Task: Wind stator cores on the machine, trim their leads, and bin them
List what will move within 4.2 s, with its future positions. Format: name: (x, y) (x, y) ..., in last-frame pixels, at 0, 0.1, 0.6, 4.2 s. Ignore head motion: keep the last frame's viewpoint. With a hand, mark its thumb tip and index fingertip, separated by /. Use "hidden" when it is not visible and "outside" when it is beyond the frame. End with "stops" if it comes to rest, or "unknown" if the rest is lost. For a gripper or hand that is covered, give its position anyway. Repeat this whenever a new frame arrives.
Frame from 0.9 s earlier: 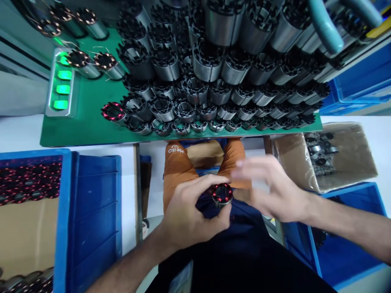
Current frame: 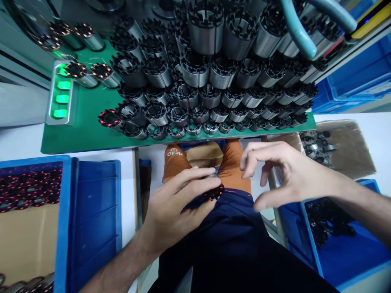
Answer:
red-wound stator core: (214, 191) (217, 188) (215, 185) (87, 118)
left hand: (214, 192)/(220, 184) (212, 193)/(222, 197) (212, 191)/(221, 192) (222, 188)/(220, 186)
right hand: (241, 204)/(247, 189) (237, 196)/(236, 195) (250, 214)/(244, 193) unknown

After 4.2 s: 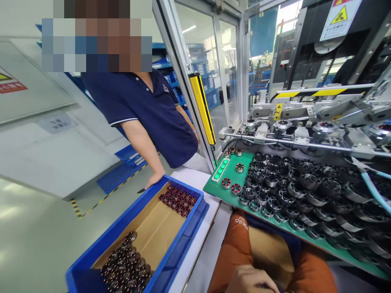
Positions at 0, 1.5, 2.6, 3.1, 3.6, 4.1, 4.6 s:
copper-wound stator core: hidden hidden hidden (290, 287) (288, 276) (310, 259) (306, 255)

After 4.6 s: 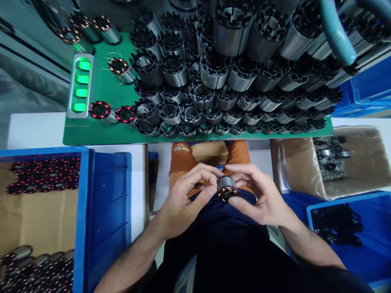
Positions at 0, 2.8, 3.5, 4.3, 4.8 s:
copper-wound stator core: (227, 188) hidden (194, 194) (201, 178) (199, 184)

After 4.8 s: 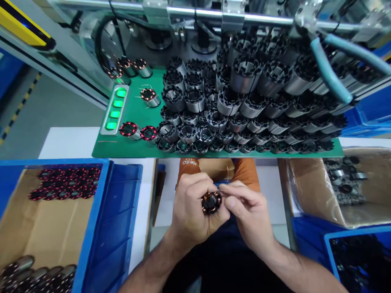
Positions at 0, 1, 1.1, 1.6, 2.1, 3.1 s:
copper-wound stator core: (211, 202) (229, 202) (229, 206) (232, 222) (230, 217) (241, 223)
left hand: (230, 198)/(217, 189) (223, 211)/(219, 198) (234, 222)/(219, 197) (238, 230)/(239, 214) (233, 224)/(237, 208) (237, 223)/(247, 218)
right hand: (220, 199)/(221, 188) (237, 202)/(241, 208) (237, 203)/(242, 210) (252, 217)/(249, 217) (251, 219)/(267, 232) (247, 235)/(262, 232)

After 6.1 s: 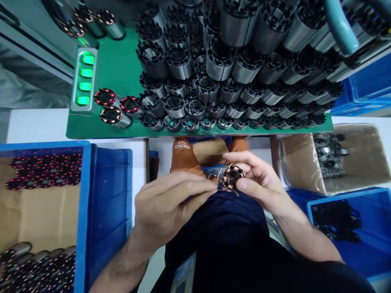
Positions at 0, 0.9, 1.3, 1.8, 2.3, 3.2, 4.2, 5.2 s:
copper-wound stator core: (230, 177) (240, 183) (229, 183) (218, 185) (214, 182) (217, 182) (225, 196) hidden
left hand: (213, 187)/(214, 188) (215, 173)/(216, 176) (217, 173)/(218, 180) (224, 191)/(217, 167) (226, 179)/(216, 169) (227, 175)/(221, 171) (233, 200)/(236, 189) unknown
right hand: (234, 185)/(226, 156) (245, 191)/(238, 154) (233, 194)/(230, 157) (219, 194)/(216, 158) (244, 172)/(245, 165) (221, 177)/(222, 170) (249, 197)/(244, 186) (236, 196)/(243, 199)

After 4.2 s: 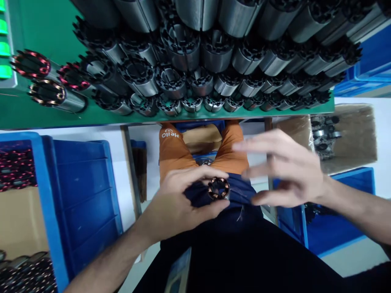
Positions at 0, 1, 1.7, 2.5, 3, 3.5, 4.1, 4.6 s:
copper-wound stator core: (218, 189) hidden (224, 177) (201, 185) (179, 179) (152, 172) (176, 170) (165, 160)
cutters with light blue handles: hidden hidden hidden hidden outside (272, 79) (216, 173) (210, 156)
right hand: (246, 194)/(239, 180) (229, 191)/(238, 192) (244, 191)/(266, 187) (334, 141)/(332, 143) unknown

